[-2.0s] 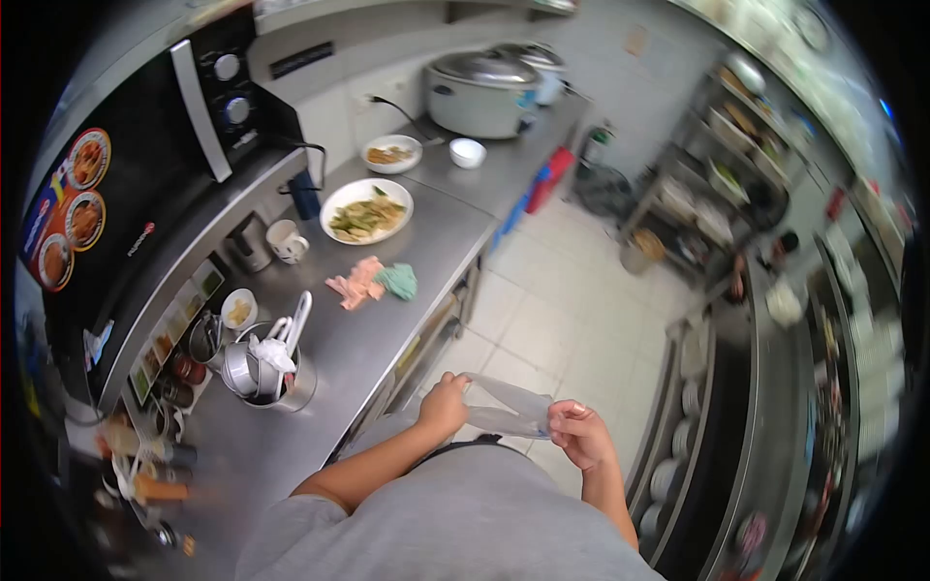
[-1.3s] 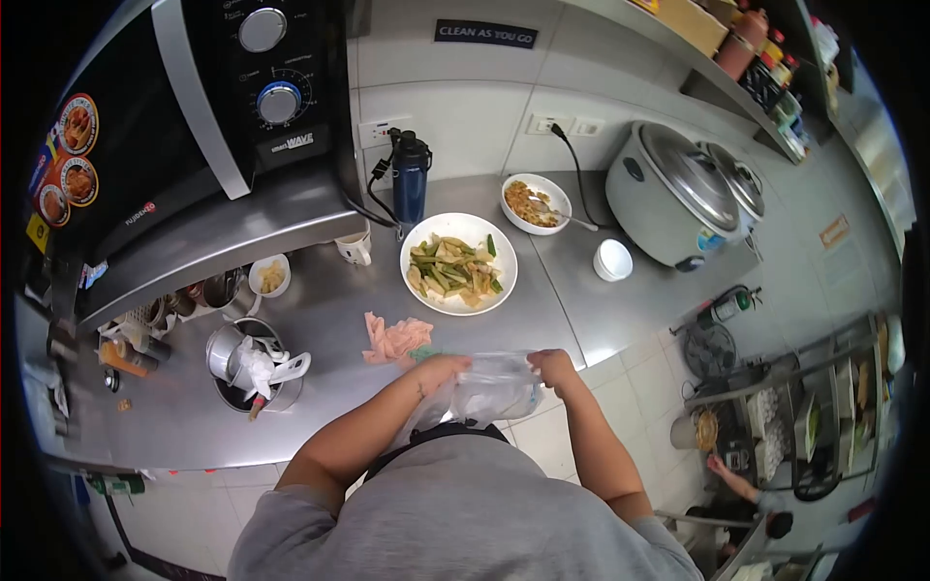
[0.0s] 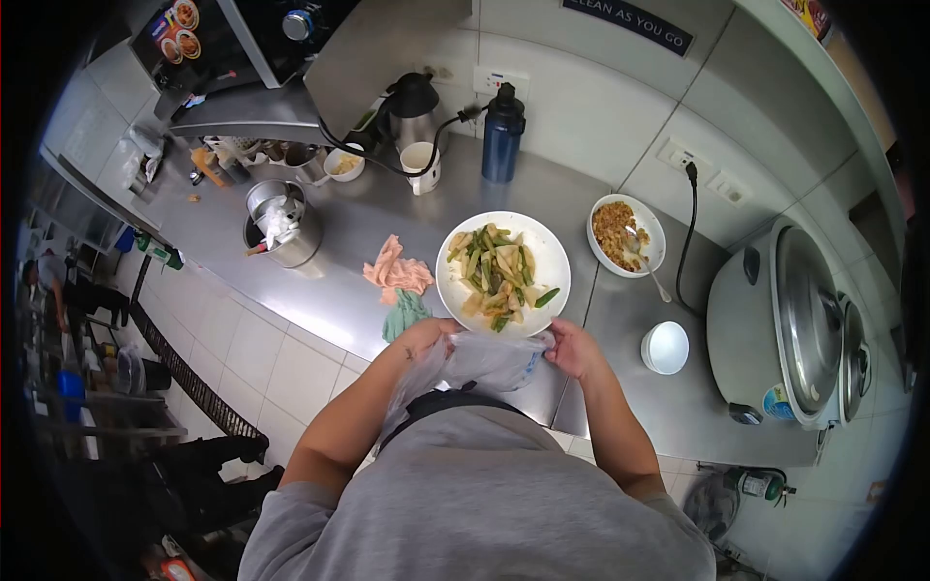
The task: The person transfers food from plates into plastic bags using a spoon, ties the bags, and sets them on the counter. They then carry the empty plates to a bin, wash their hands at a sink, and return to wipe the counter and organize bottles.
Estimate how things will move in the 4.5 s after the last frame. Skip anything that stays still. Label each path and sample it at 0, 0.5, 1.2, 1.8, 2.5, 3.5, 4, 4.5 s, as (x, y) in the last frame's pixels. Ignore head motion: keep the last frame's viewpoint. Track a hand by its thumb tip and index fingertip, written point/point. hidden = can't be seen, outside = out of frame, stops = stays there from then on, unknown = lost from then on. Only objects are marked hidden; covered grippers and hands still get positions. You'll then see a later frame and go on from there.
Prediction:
large white plate: (503, 273) (509, 279) (537, 272) (537, 259) (533, 242) (520, 228) stops
metal spoon: (645, 259) (645, 259) (645, 259) (645, 259) (645, 259) (645, 259) (644, 257) (544, 240)
clear plastic bag: (494, 362) (490, 364) (518, 362) (528, 330) (521, 320) stops
clear plastic bag: (405, 394) (393, 384) (400, 390) (420, 364) (422, 365) (419, 311) (400, 251) (430, 217)
left hand: (456, 331)/(468, 328) (449, 328)/(447, 330) (467, 334)/(468, 329) (477, 301)/(484, 284) (470, 305)/(477, 294) (384, 221)/(386, 192) (437, 324)/(394, 276) (436, 211)/(422, 217)
right hand: (551, 324)/(545, 323) (547, 337)/(545, 332) (586, 332)/(583, 319) (593, 287)/(592, 279) (576, 287)/(575, 278) (653, 257)/(668, 240) (654, 284)/(651, 283) (570, 255)/(577, 251)

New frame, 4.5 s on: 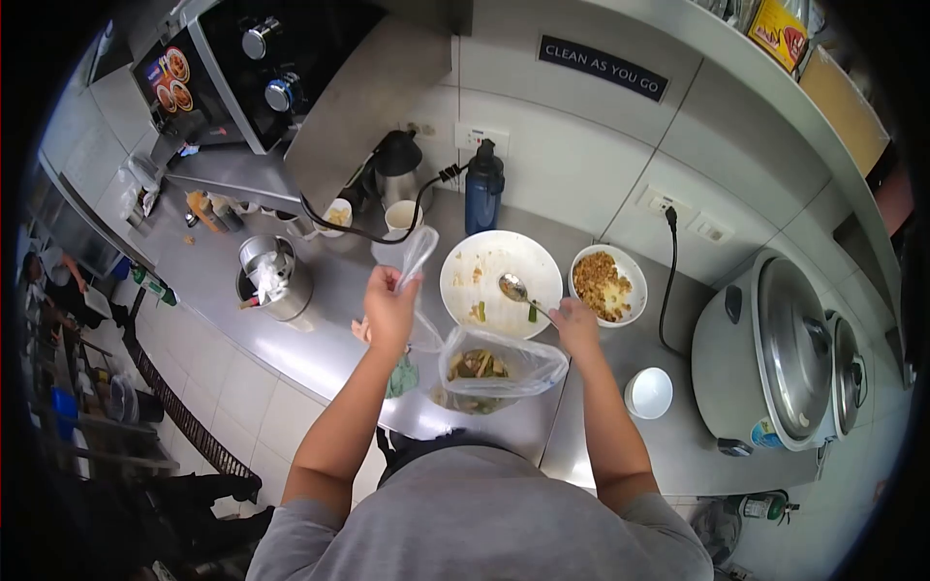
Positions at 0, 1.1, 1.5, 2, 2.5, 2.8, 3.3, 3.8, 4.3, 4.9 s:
shallow white bowl: (607, 285) (607, 285) (607, 285) (611, 284) (644, 303) (627, 324) (603, 339) (509, 312) (378, 309) (442, 283)
metal spoon: (525, 296) (530, 293) (530, 293) (530, 293) (530, 293) (530, 293) (530, 293) (528, 295) (525, 297) (489, 261)
clear plastic bag: (411, 283) (575, 371) (599, 364) (588, 379) (611, 396) (594, 395) (584, 403) (523, 389) (415, 372) (440, 363)
left hand: (416, 277)/(403, 283) (562, 367)/(566, 367) (557, 387)/(569, 378) (552, 372)/(559, 359) (585, 371)/(591, 360) (567, 344)/(579, 332) (534, 381)/(554, 342) (428, 320)/(443, 301) (295, 321)/(327, 297) (378, 270)/(400, 263)
right hand: (549, 311)/(557, 306) (639, 347)/(635, 347) (652, 355)/(644, 358) (613, 329)/(608, 332) (657, 347)/(646, 342) (666, 357)/(665, 347) (657, 365)/(659, 346) (580, 315)/(575, 285) (554, 319)/(563, 317) (532, 309)/(521, 290)

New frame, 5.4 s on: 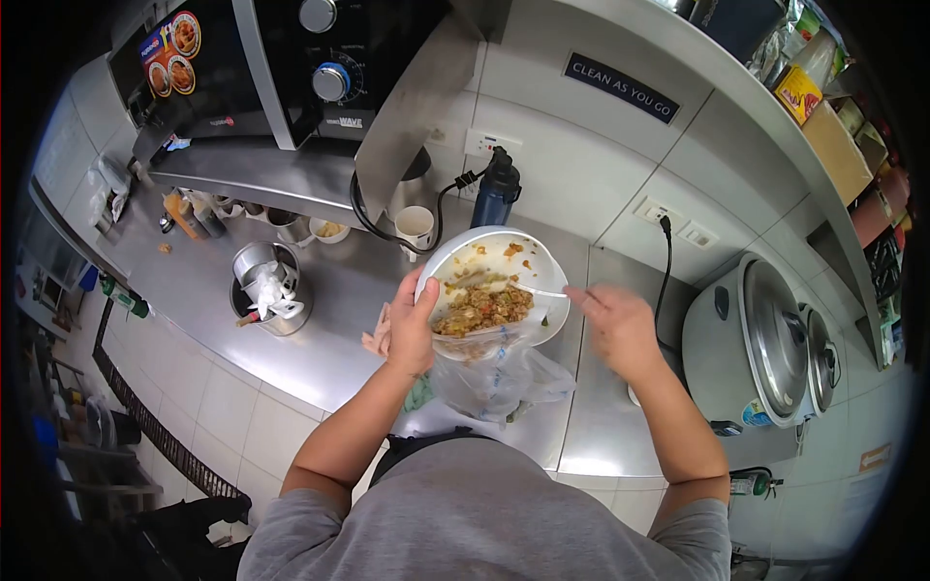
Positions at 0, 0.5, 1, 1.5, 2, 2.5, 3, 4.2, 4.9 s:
shallow white bowl: (485, 293) (478, 284) (478, 287) (477, 273) (490, 270) (523, 212) (530, 195) (556, 179) (541, 191)
metal spoon: (516, 286) (520, 275) (502, 300) (534, 306) (521, 269) (532, 251) (575, 223) hidden (599, 214)
clear plastic bag: (484, 370) (483, 361) (478, 364) (479, 350) (480, 348) (504, 281) (506, 254) (529, 268) (532, 267)
left hand: (431, 280)/(437, 267) (424, 268)/(432, 263) (421, 274)/(431, 267) (418, 278)/(421, 258) (432, 265)/(437, 249) (467, 198)/(472, 187) (484, 180)/(486, 177) (492, 160)/(507, 159) (475, 176)/(493, 173)
right hand: (594, 320)/(572, 293) (603, 307)/(582, 282) (582, 318)/(558, 297) (585, 321)/(584, 318) (587, 307)/(577, 286) (591, 291)/(578, 258) (619, 275)/(615, 254) (556, 254)/(556, 257) (585, 248)/(581, 241)

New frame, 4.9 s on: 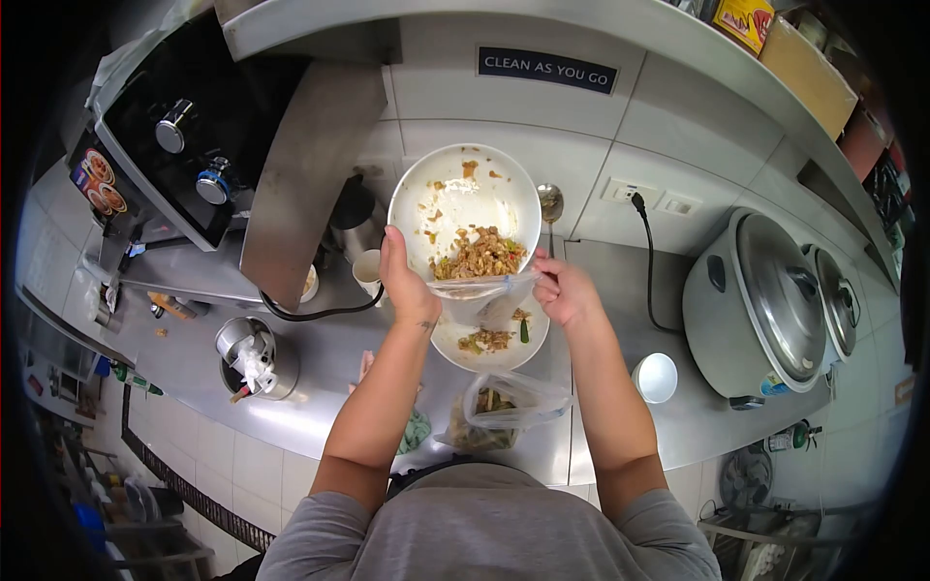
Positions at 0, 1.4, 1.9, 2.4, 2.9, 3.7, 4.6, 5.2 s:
shallow white bowl: (464, 221) (515, 249) (508, 231) (520, 228) (599, 245) (509, 276) (421, 343) (398, 374)
metal spoon: (551, 218) (636, 197) (583, 181) (633, 211) (670, 254) (567, 273) (554, 245) (482, 340)
clear plastic bag: (480, 301) (502, 304) (490, 315) (497, 328) (573, 356) (560, 360) (573, 364) (573, 364)
left hand: (387, 227)/(413, 213) (446, 266)/(445, 217) (449, 228)/(464, 208) (446, 288)/(457, 252) (559, 365)/(578, 324) (547, 384)/(538, 359) (381, 367)/(394, 357) (375, 382)/(375, 377)
right hand: (540, 262)/(535, 253) (571, 252)/(583, 232) (555, 247)/(555, 235) (577, 265)/(587, 247) (630, 297)/(627, 287) (537, 304)/(543, 304) (586, 306)/(574, 291) (510, 364)/(502, 349)

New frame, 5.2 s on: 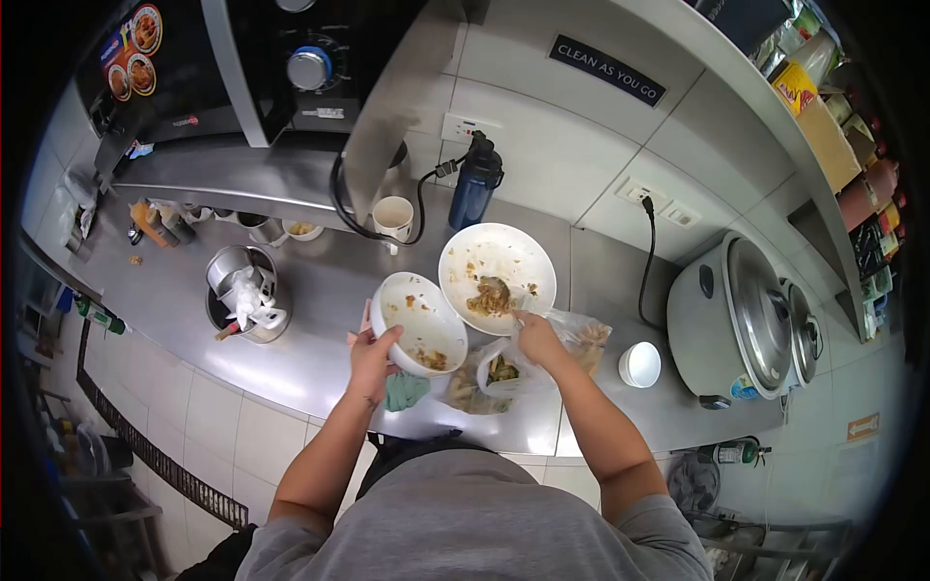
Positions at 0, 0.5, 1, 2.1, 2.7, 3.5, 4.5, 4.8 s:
shallow white bowl: (418, 322) (418, 321) (415, 321) (415, 324) (431, 339) (411, 342) (481, 265) (493, 267)
metal spoon: (503, 301) (541, 298) (471, 320) (436, 328) (493, 275) (492, 268) (541, 302) (531, 315)
left hand: (397, 327)/(389, 325) (394, 328)/(391, 323) (391, 328)/(389, 322) (384, 336)/(385, 329) (373, 352)/(391, 334) (392, 386)/(385, 370) (479, 290)/(458, 274) (498, 287)/(472, 273)
right hand: (524, 328)/(516, 314) (541, 336)/(545, 319) (502, 364)/(492, 340) (485, 366)/(474, 349) (539, 306)/(546, 288) (489, 291)/(493, 292) (571, 320)/(565, 312) (553, 337)/(542, 330)

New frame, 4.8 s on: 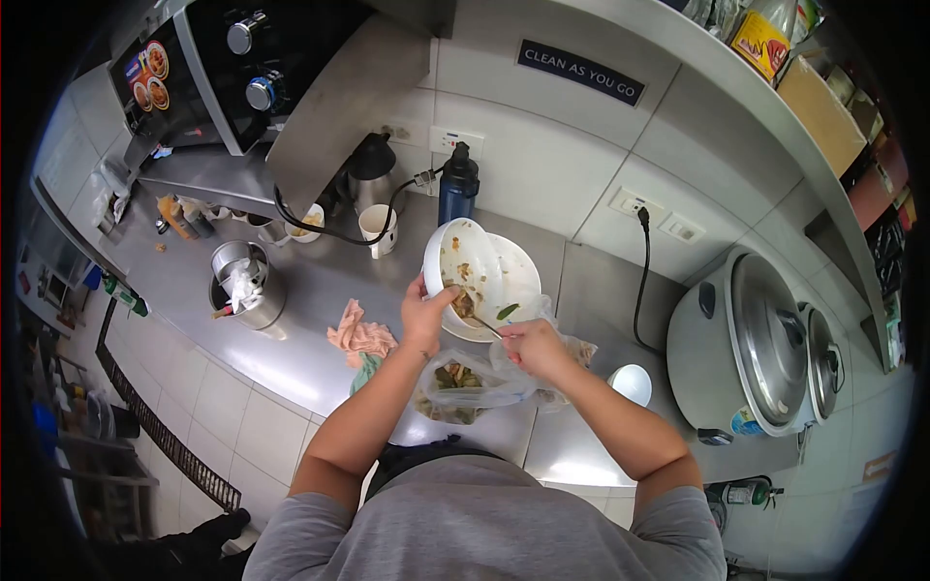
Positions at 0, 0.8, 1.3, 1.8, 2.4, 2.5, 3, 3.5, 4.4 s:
shallow white bowl: (462, 273) (460, 275) (481, 279) stops
metal spoon: (477, 318) (503, 273) (561, 284) (611, 348) (658, 347) (664, 351) (620, 384) (712, 315) (493, 284)
clear plastic bag: (559, 356) (559, 356) (547, 359) (564, 361) (616, 382) (613, 377) (609, 367) (614, 306) (353, 420)
left hand: (453, 289)/(435, 276) (449, 281)/(428, 282) (505, 349)/(501, 339) (578, 402)/(578, 385) (630, 355)/(633, 337) (621, 366)/(629, 343) (618, 370)/(635, 318) (609, 287)/(609, 220) (270, 432)/(253, 350)
right hand: (507, 345)/(499, 337) (533, 299)/(525, 297) (597, 317)/(586, 312) (645, 386)/(633, 379) (685, 397)/(673, 387) (690, 400)/(678, 391) (636, 415)/(636, 394) (719, 375)/(713, 355) (532, 349)/(528, 344)

